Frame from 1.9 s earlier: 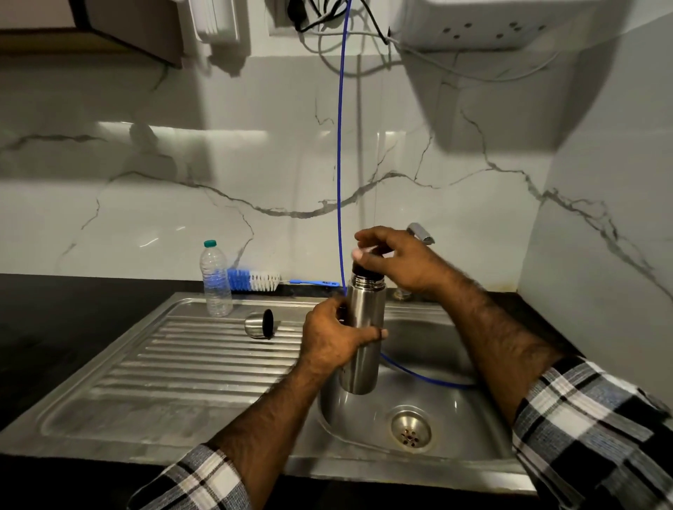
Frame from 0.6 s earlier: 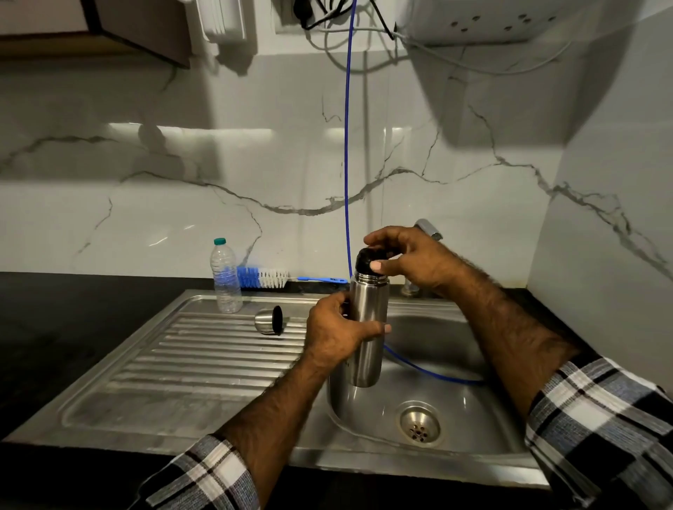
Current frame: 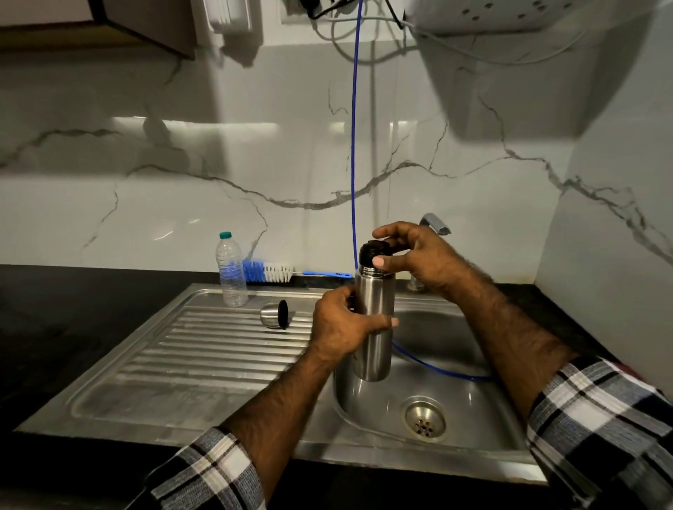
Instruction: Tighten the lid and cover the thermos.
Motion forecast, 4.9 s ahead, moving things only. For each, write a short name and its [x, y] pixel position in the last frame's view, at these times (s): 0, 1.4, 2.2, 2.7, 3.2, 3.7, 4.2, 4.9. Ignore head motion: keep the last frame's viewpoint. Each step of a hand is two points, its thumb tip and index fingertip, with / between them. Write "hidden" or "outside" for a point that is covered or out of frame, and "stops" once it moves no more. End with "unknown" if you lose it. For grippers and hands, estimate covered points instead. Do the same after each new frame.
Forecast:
stainless steel thermos body: [373, 323] [379, 341] [373, 337] [368, 335] [287, 315] [196, 307] [286, 304] [333, 301]
black thermos stopper lid: [375, 253] [382, 260] [374, 265] [376, 258] [285, 245] [183, 242] [279, 237] [328, 231]
steel thermos cup cover: [276, 314] [276, 314] [276, 314] [276, 314] [268, 312] [261, 310] [341, 306] [402, 284]
left hand: [397, 319]/[367, 294] [387, 343]/[383, 316] [395, 334]/[375, 309] [390, 330]/[368, 306] [309, 308]/[283, 291] [213, 293]/[189, 286] [305, 293]/[281, 286] [355, 291]/[326, 275]
right hand: [375, 260]/[374, 234] [363, 268]/[356, 263] [347, 259]/[362, 268] [346, 260]/[359, 264] [343, 225]/[320, 253] [255, 325]/[258, 298] [328, 305]/[345, 306] [393, 288]/[405, 267]

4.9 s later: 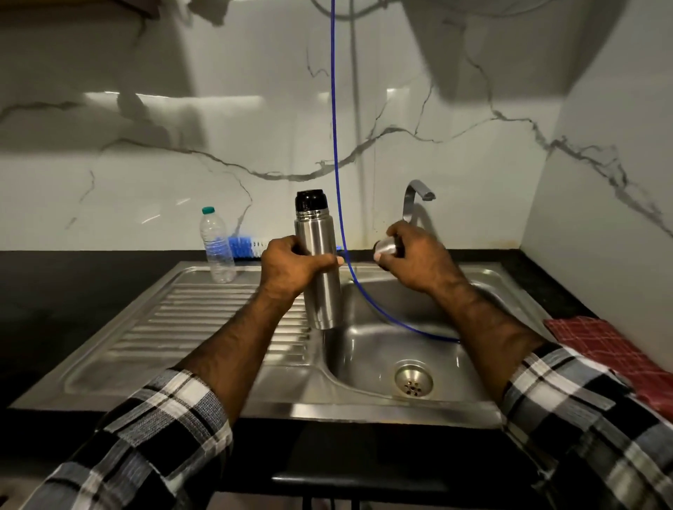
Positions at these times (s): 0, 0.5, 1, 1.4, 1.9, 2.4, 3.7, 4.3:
stainless steel thermos body: [320, 270] [324, 276] [336, 280] [362, 296] [369, 298] [370, 304] [356, 300] [362, 307]
black thermos stopper lid: [311, 200] [315, 208] [329, 212] [362, 226] hidden hidden hidden hidden
steel thermos cup cover: [386, 249] [388, 270] [395, 277] [371, 206] [370, 225] [372, 232] [349, 229] [359, 233]
left hand: [340, 259]/[312, 245] [344, 266]/[318, 250] [355, 274]/[330, 256] [384, 292]/[357, 269] [392, 291]/[366, 268] [391, 301]/[369, 272] [377, 294]/[354, 270] [378, 304]/[364, 280]
right hand: [378, 255]/[390, 233] [378, 275]/[389, 261] [384, 286]/[396, 267] [378, 217]/[369, 188] [364, 234]/[360, 205] [387, 239]/[357, 212] [352, 225]/[347, 213] [333, 239]/[351, 226]

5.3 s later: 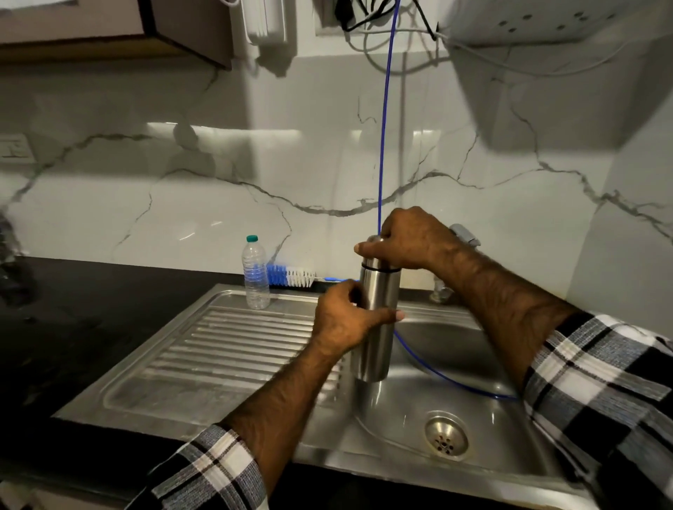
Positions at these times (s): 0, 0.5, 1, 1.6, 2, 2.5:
stainless steel thermos body: [376, 321] [317, 284] [307, 275] stops
steel thermos cup cover: [380, 253] [322, 233] [306, 235] stops
left hand: [404, 312]/[373, 295] [324, 283]/[318, 259] [314, 274]/[302, 258] [317, 278]/[297, 267] stops
right hand: [358, 247]/[391, 250] [302, 232]/[323, 228] [291, 236]/[307, 227] [286, 233]/[308, 229] [285, 230]/[302, 226] [302, 242]/[310, 225]

